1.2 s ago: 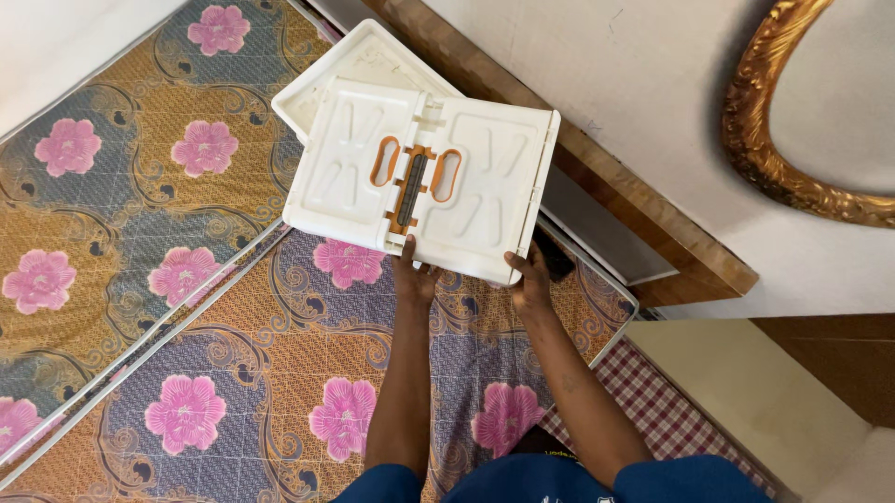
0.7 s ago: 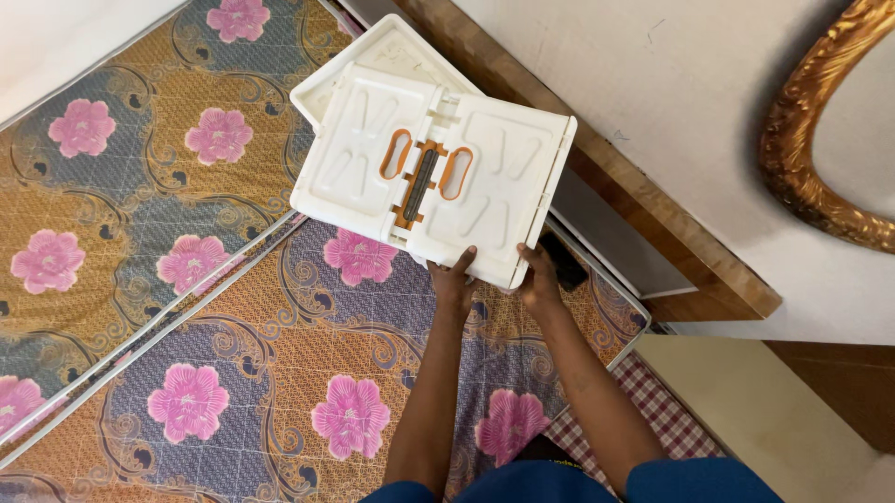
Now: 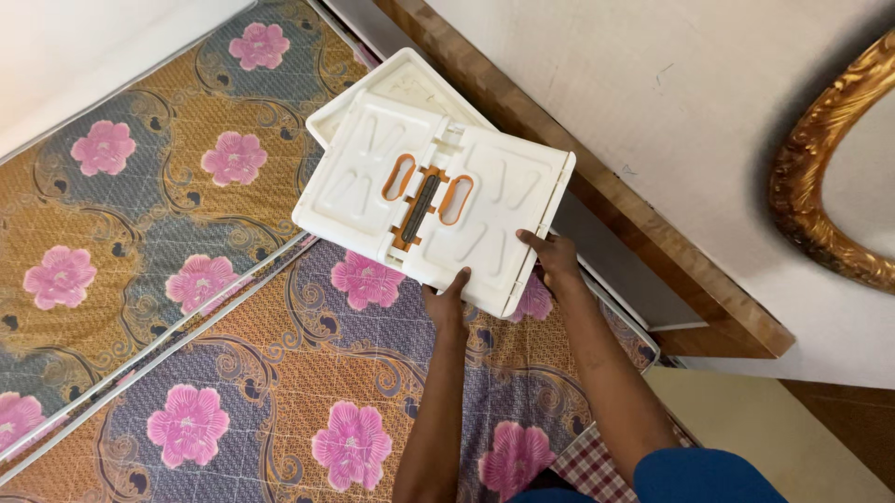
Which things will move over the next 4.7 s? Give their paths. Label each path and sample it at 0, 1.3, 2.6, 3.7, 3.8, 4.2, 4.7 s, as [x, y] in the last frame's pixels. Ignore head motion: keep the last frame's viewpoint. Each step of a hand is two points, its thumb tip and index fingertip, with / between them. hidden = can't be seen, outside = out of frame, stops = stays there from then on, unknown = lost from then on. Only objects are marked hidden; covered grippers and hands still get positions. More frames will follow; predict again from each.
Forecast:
white plastic storage box with orange handles: [431, 204] [415, 165] [412, 153] stops
left hand: [468, 274]/[438, 271] [410, 226]/[393, 223] [372, 317]/[381, 275] outside outside outside outside
right hand: [519, 237]/[525, 235] [474, 217]/[483, 229] [567, 277]/[572, 244] outside outside outside outside

